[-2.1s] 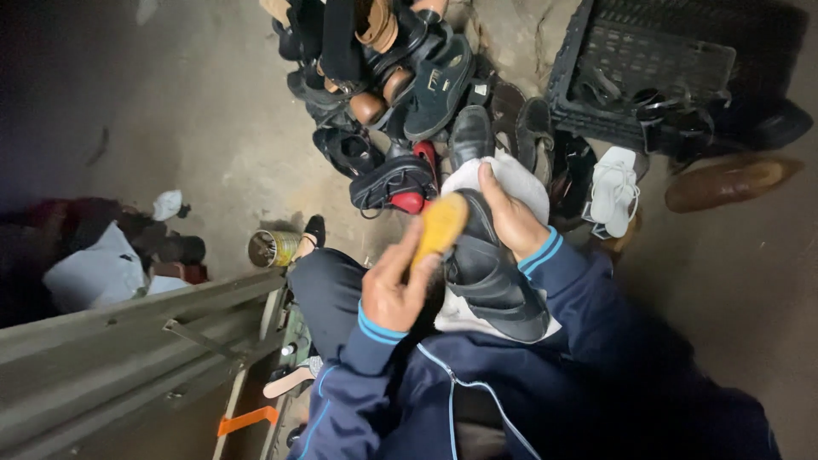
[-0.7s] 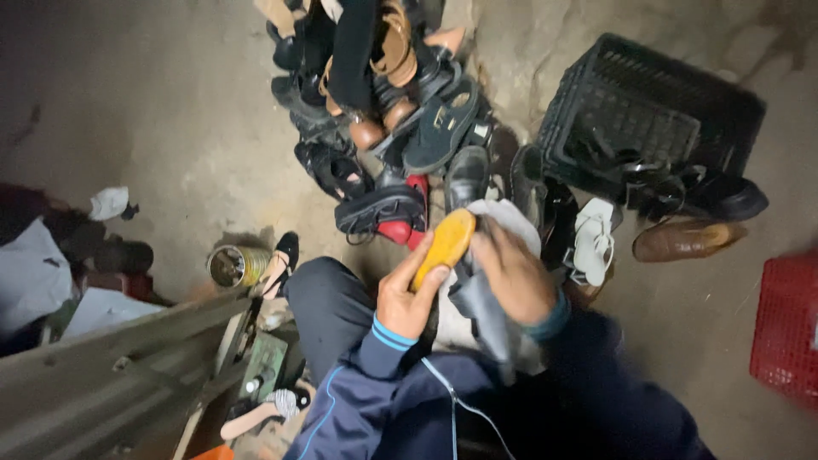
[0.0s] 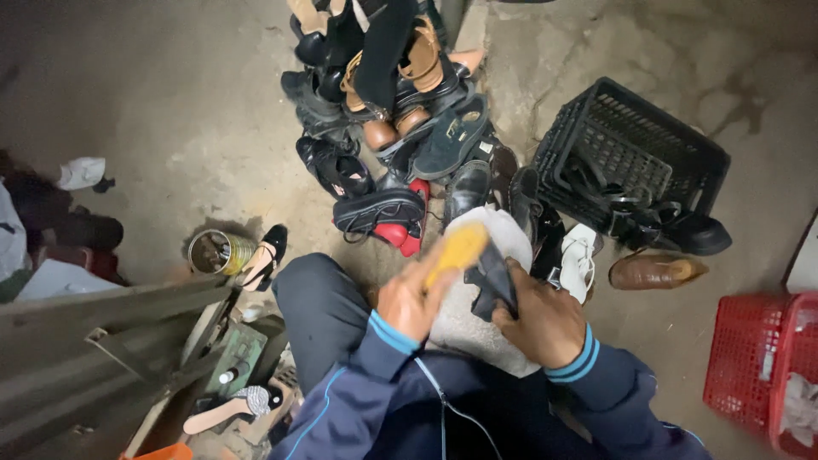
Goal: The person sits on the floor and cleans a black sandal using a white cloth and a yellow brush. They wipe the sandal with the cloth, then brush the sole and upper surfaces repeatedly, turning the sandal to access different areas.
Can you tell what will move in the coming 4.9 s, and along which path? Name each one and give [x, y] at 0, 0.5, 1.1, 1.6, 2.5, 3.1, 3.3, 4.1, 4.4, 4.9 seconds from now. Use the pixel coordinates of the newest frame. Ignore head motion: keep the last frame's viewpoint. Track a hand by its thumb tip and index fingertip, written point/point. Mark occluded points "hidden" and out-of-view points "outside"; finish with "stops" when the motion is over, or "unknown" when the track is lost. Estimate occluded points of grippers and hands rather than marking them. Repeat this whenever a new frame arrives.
yellow wooden shoe brush: [459, 250] [455, 239] [485, 266] [490, 267] [469, 250] [452, 253] [485, 281] [482, 264] [456, 228] [443, 223]
black strapped sandal: [493, 279] [495, 279] [496, 277] [501, 282] [499, 273] [479, 262] [458, 246] [517, 277] stops
left hand: [452, 276]/[441, 240] [449, 264]/[438, 232] [479, 294]/[474, 261] [480, 297]/[473, 260] [465, 270]/[457, 244] [451, 288]/[429, 242] [472, 315]/[460, 271] [473, 292]/[464, 263] [451, 257]/[442, 227] [441, 248]/[429, 222]
right hand: [500, 307]/[512, 257] [505, 313]/[508, 259] [507, 309]/[508, 260] [512, 311]/[510, 262] [487, 263]/[504, 234] [474, 254]/[492, 229] [500, 267]/[516, 237] [539, 316]/[545, 289] [549, 315]/[554, 289] [542, 314]/[543, 289]

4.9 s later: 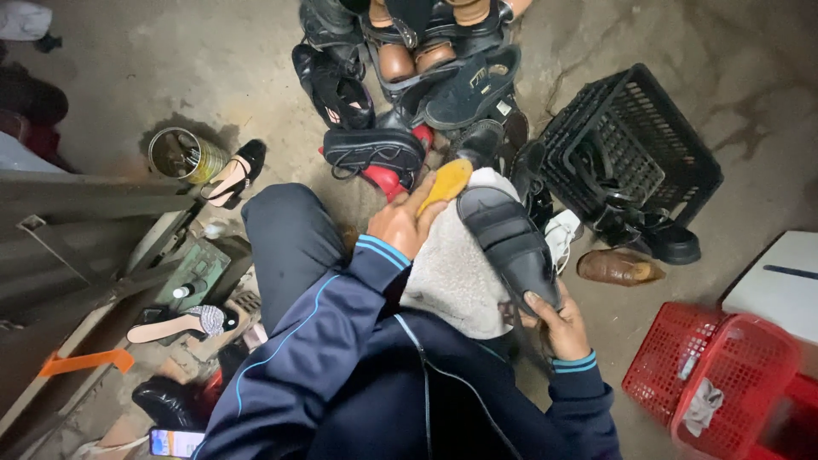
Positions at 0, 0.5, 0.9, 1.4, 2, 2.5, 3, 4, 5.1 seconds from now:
yellow wooden shoe brush: [449, 181] [449, 174] [482, 221] [492, 193] [505, 211] [486, 230] [490, 251] [482, 276] [258, 262]
black strapped sandal: [510, 245] [507, 241] [510, 241] [507, 239] [508, 241] [500, 215] [503, 205] [510, 203] [579, 277]
left hand: [442, 208]/[434, 177] [442, 199]/[434, 168] [472, 247]/[472, 211] [482, 217]/[475, 189] [493, 235]/[492, 199] [478, 260]/[475, 227] [485, 281]/[479, 240] [459, 314]/[471, 280] [272, 290]/[274, 296]
right hand: [525, 293]/[530, 268] [529, 289]/[533, 267] [528, 271]/[533, 253] [527, 270]/[531, 249] [522, 268]/[525, 244] [511, 255]/[524, 234] [499, 279]/[537, 244] [517, 264]/[541, 231] [608, 306]/[585, 300]

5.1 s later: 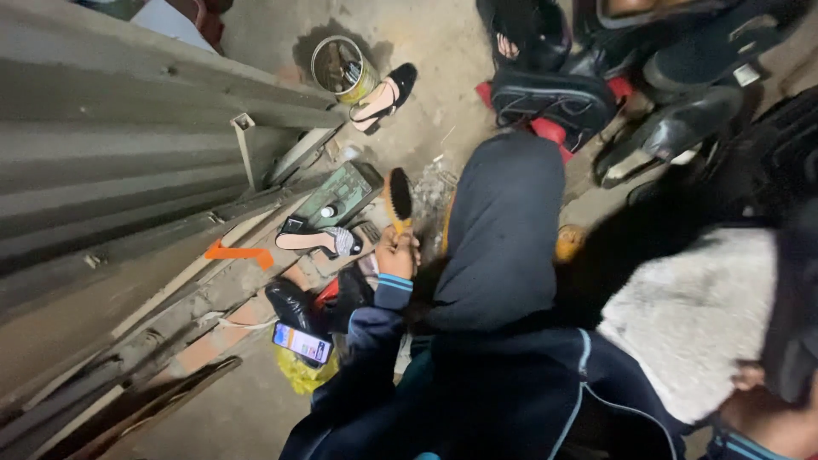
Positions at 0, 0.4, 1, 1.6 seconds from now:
yellow wooden shoe brush: [399, 198] [354, 185] [346, 184] [346, 184]
black strapped sandal: [795, 319] [793, 422] outside outside
left hand: [406, 229]/[407, 236] [371, 204]/[377, 212] [376, 241]/[373, 242] [405, 261]/[393, 248]
right hand: outside/[790, 347] outside [806, 385]/[783, 373] outside

